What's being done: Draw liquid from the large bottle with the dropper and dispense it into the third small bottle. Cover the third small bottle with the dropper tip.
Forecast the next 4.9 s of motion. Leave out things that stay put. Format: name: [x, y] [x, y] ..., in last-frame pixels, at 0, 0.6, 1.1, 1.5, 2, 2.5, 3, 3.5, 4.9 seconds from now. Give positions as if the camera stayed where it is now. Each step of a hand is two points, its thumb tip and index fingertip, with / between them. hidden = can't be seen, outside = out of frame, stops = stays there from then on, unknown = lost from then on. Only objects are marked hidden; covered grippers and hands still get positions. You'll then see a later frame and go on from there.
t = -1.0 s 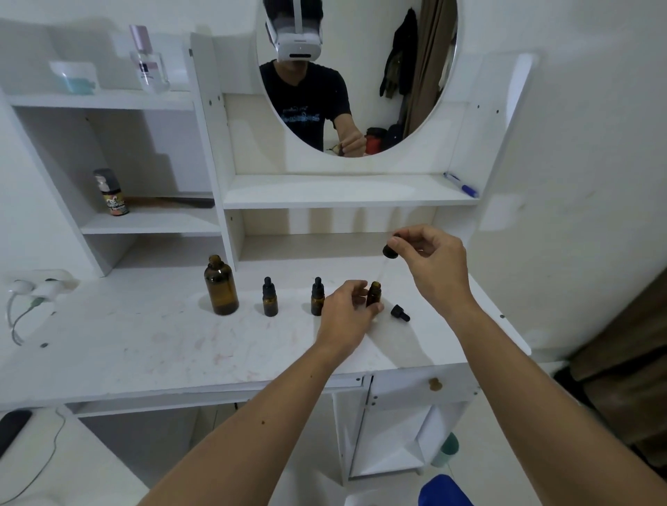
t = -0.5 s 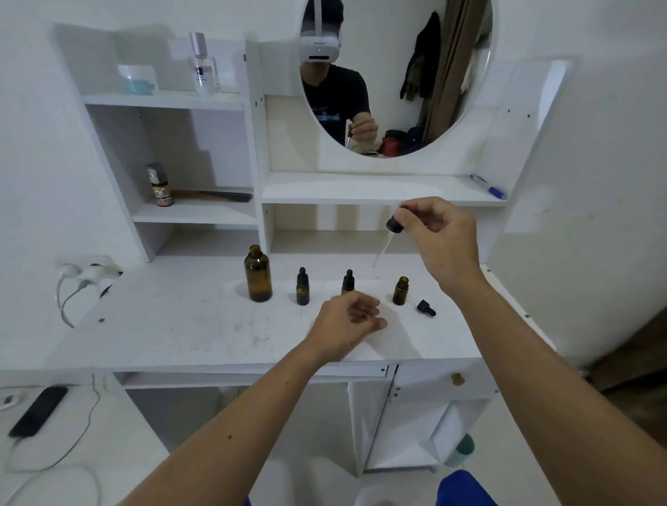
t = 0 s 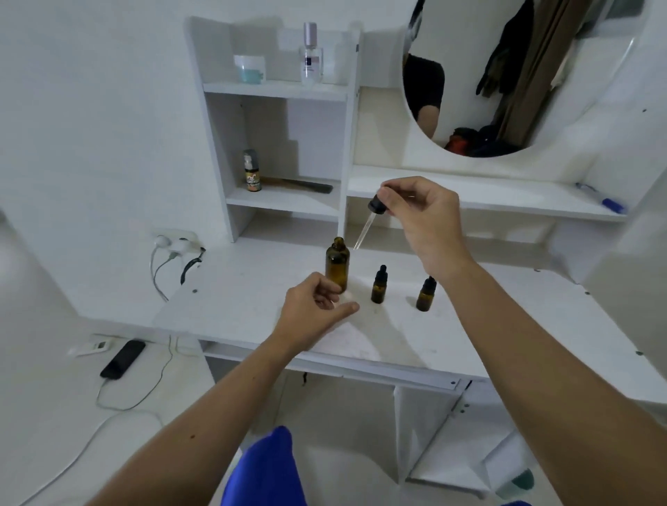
large black-capped glass dropper: [377, 204] [353, 198] [338, 241] stops
small black dropper cap: [512, 325] [512, 325] [512, 325] [512, 325] [512, 324] [512, 324] [539, 311] [526, 293] [493, 291]
left hand: [358, 307]/[339, 292] [345, 277]/[327, 256] [345, 276]/[327, 256] [345, 281]/[318, 251] [422, 313]/[400, 288] [491, 318]/[474, 287] [492, 309]/[485, 296] [490, 309]/[483, 296] [485, 310]/[485, 298]
right hand: [382, 195]/[382, 189] [357, 189]/[357, 185] [340, 232]/[339, 223] [356, 232]/[357, 221] [471, 281]/[477, 267] [506, 327]/[518, 313] [533, 317]/[538, 305] [523, 300]/[524, 285] [492, 293]/[496, 286]

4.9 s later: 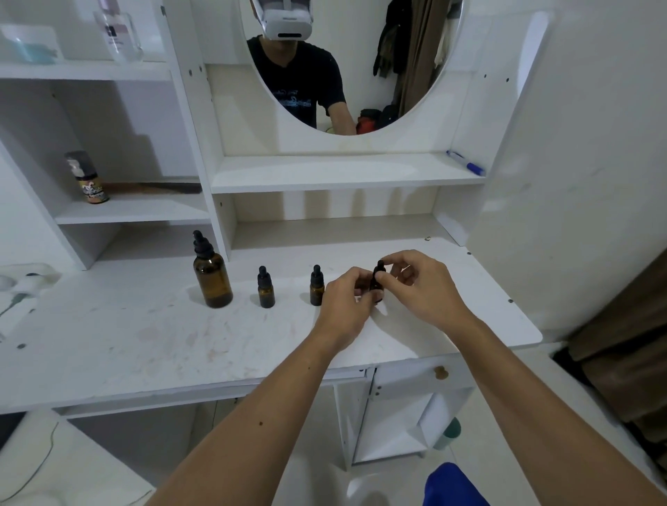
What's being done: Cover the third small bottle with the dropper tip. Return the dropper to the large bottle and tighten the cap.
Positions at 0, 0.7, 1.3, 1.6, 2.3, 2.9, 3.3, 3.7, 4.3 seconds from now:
left hand: [377, 291]/[376, 279] [378, 291]/[376, 280] [377, 290]/[374, 281] [381, 292]/[374, 281] [375, 293]/[374, 279] [357, 326]/[345, 304] [223, 315]/[213, 302] [220, 297]/[194, 268] [222, 293]/[207, 269]
right hand: [378, 273]/[382, 266] [378, 273]/[378, 267] [376, 271]/[376, 270] [380, 272]/[375, 262] [378, 273]/[379, 270] [382, 263]/[380, 249] [258, 245]/[253, 229] [212, 248]/[194, 229] [197, 249]/[212, 236]

